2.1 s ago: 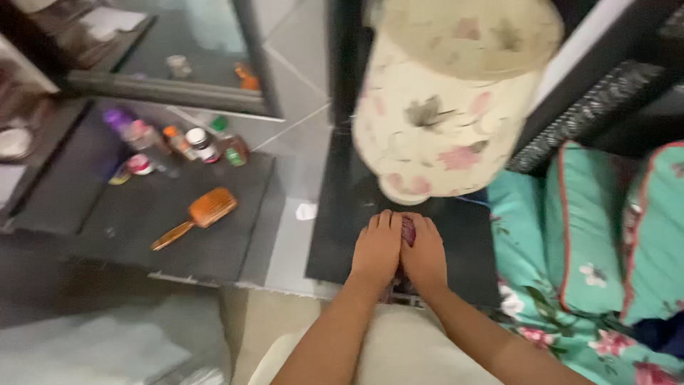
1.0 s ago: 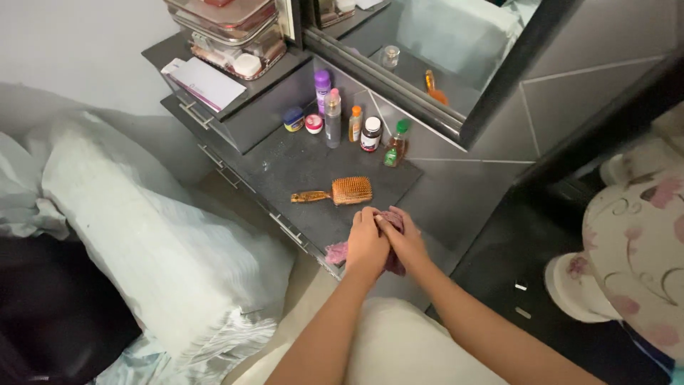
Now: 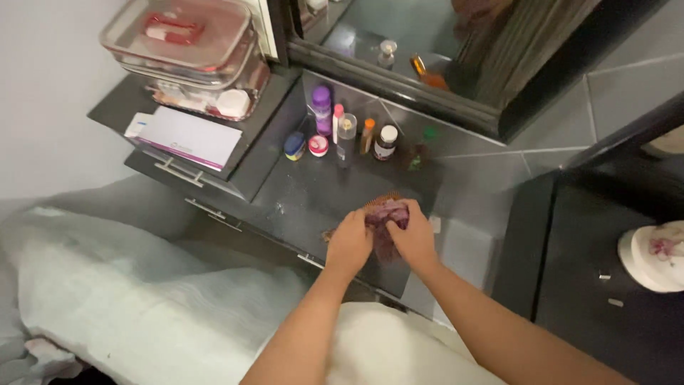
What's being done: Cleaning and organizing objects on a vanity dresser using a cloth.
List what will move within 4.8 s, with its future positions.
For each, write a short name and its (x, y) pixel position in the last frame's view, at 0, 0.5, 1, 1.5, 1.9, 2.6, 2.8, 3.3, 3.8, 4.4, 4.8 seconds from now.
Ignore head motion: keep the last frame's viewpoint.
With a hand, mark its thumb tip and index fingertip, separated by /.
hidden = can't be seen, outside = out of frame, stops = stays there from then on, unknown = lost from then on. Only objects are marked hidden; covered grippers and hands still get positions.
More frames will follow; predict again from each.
purple-pink cloth: (386, 220) (369, 197) (356, 199) (354, 201) (350, 184) (356, 179) (354, 183) (375, 183) (371, 216) (376, 216) (358, 196)
orange hairbrush: (374, 203) (374, 203) (374, 203) (370, 191) (371, 176) (371, 169) (371, 172) (368, 175) (377, 193) (380, 205) (372, 186)
left hand: (368, 227)/(364, 217) (355, 213)/(343, 194) (333, 218)/(327, 201) (332, 217)/(329, 204) (353, 207)/(348, 206) (356, 204)/(348, 202) (356, 203)/(350, 201) (373, 210)/(372, 224) (364, 230)/(356, 236) (362, 240)/(351, 244) (373, 206)/(365, 211)
right hand: (390, 221)/(399, 203) (374, 199)/(382, 179) (361, 203)/(361, 181) (359, 205)/(365, 184) (361, 199)/(352, 181) (367, 186)/(357, 172) (364, 196)/(357, 178) (377, 184)/(377, 179) (394, 194)/(388, 190) (407, 181)/(396, 186) (400, 169)/(384, 166)

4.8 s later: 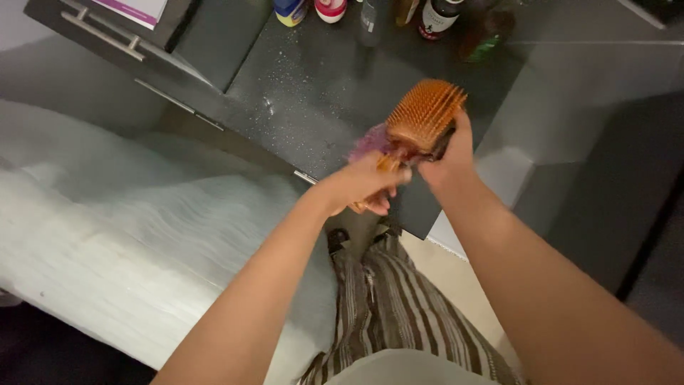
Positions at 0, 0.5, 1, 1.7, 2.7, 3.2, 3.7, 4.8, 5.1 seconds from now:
purple-pink cloth: (383, 143) (453, 144) (426, 167) (423, 150) (459, 159) (385, 140) (419, 163) (569, 207) (666, 270)
orange hairbrush: (409, 137) (415, 145) (409, 148) (397, 148) (422, 174) (438, 154) (383, 134) outside outside
left hand: (408, 174)/(392, 177) (407, 159)/(397, 183) (402, 159)/(398, 170) (393, 160)/(392, 185) (415, 186)/(402, 212) (428, 167)/(419, 194) (380, 151)/(361, 160) (594, 188)/(549, 194) outside/(650, 248)
right hand: (459, 107)/(431, 98) (466, 107)/(451, 100) (449, 122)/(426, 124) (423, 134)/(420, 127) (480, 139)/(454, 126) (449, 139)/(430, 131) (454, 147)/(425, 138) (602, 194)/(559, 199) outside/(644, 264)

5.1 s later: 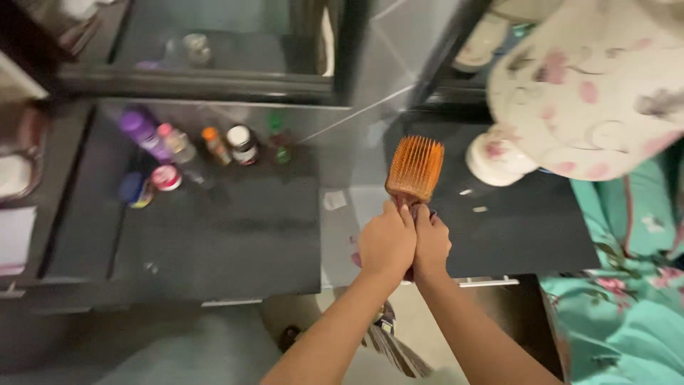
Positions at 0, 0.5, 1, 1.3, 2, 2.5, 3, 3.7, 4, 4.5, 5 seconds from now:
purple-pink cloth: (419, 216) (468, 235) (462, 248) (443, 249) (306, 260) (218, 248) (145, 156) (141, 162) (153, 163) (206, 186) (267, 220)
orange hairbrush: (410, 188) (441, 208) (438, 209) (510, 217) stops
clear spray bottle: (189, 160) (189, 160) (189, 160) (189, 160) (189, 160) (189, 160) (178, 174) (188, 188) (192, 190) (231, 205) (271, 250)
left hand: (405, 207)/(393, 212) (453, 223)/(440, 232) (439, 232)/(433, 232) (426, 225)/(422, 227) (291, 232)/(295, 229) (189, 222)/(201, 220) (167, 185)/(140, 176) (159, 178)/(150, 170) (162, 176)/(152, 170) (212, 211)/(194, 198) (258, 256)/(238, 247)
right hand: (421, 207)/(414, 217) (477, 222)/(464, 237) (478, 218)/(476, 235) (462, 206)/(457, 226) (307, 211)/(323, 221) (203, 198)/(228, 195) (139, 163)/(152, 143) (147, 175)/(129, 160) (161, 184)/(147, 166) (206, 201)/(211, 171) (262, 232)/(275, 208)

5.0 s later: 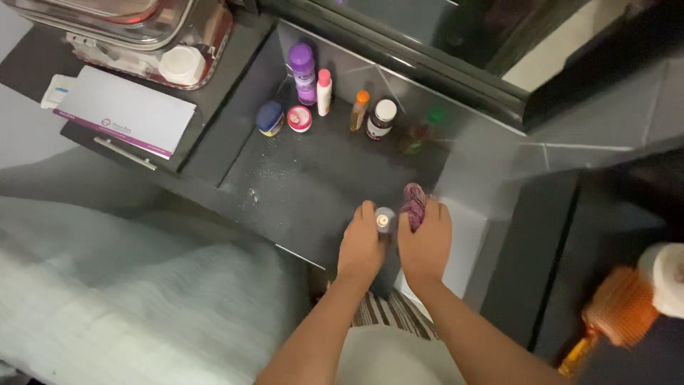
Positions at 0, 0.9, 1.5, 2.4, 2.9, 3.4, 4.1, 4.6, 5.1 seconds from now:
purple-pink cloth: (414, 205) (403, 182) (307, 108) (274, 104) (275, 125) (290, 128) (302, 138) (370, 138) (395, 150)
blue-lidded petroleum jelly jar: (269, 118) (269, 118) (269, 118) hidden hidden hidden (294, 139) (350, 161) (367, 176)
left hand: (386, 232)/(374, 215) (372, 208)/(359, 182) (310, 145)/(287, 118) (272, 117)/(263, 107) (281, 138)/(270, 132) (298, 153)/(287, 142) (298, 145)/(287, 138) (351, 179)/(341, 159) (360, 197)/(356, 170)
right hand: (405, 214)/(425, 198) (395, 192)/(419, 171) (305, 118)/(311, 87) (276, 115)/(277, 89) (280, 131)/(271, 121) (293, 133)/(298, 130) (298, 140)/(308, 141) (368, 128)/(377, 129) (394, 141)/(411, 135)

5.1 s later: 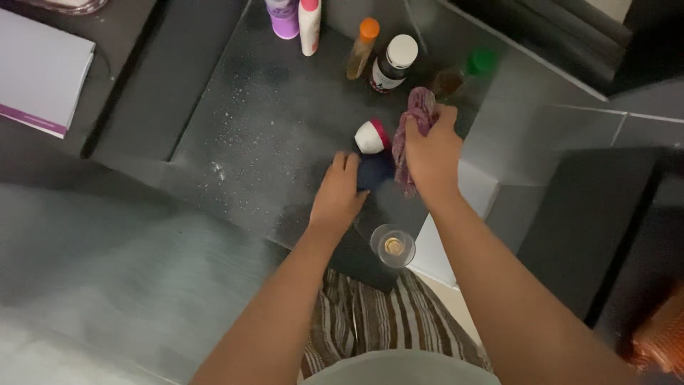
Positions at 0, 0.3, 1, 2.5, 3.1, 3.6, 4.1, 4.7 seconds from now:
purple-pink cloth: (411, 130) (417, 134) (405, 139) (391, 155) (358, 128) (355, 149) (353, 153) (358, 155)
blue-lidded petroleum jelly jar: (373, 171) (360, 178) stops
small white jar with pink lid: (372, 137) (372, 137) (393, 129) (373, 148) (322, 141) (310, 203) (328, 216) (325, 217)
left hand: (362, 194)/(356, 159) (370, 179)/(350, 147) (388, 158)/(382, 110) (385, 164)/(369, 123) (337, 158)/(312, 124) (315, 220)/(296, 187) (321, 235)/(316, 205) (323, 227)/(307, 196)
right hand: (412, 117)/(436, 107) (419, 119)/(443, 113) (407, 122)/(417, 117) (372, 128)/(380, 126) (350, 105)/(368, 106) (347, 125)/(366, 127) (345, 130)/(364, 126) (351, 132)/(369, 130)

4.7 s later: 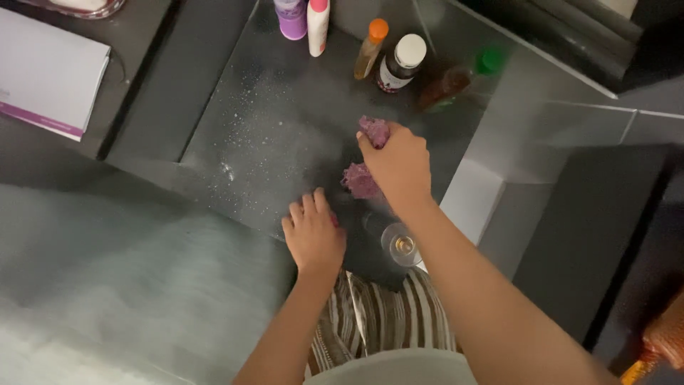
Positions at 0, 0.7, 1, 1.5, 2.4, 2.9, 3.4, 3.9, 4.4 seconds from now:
purple-pink cloth: (367, 157) (367, 158) (362, 142) (323, 58) outside (263, 80) (264, 62) (267, 76) (280, 119)
purple spray can: (290, 16) (290, 16) (290, 16) (290, 16) (275, 27) (277, 66) (279, 105) (271, 113) (270, 111)
left hand: (330, 229)/(314, 198) (343, 238)/(327, 198) (319, 165)/(292, 143) (309, 52)/(280, 29) (293, 34)/(251, 11) (308, 112)/(284, 74) (303, 117)/(272, 106) (287, 112)/(267, 109) (269, 122)/(263, 118)
right hand: (359, 135)/(377, 132) (359, 136)/(378, 133) (360, 107)/(390, 107) (312, 40)/(356, 18) outside (249, 119)/(248, 80) (261, 60)/(267, 51) (260, 98)/(254, 69) (254, 144)/(257, 124)

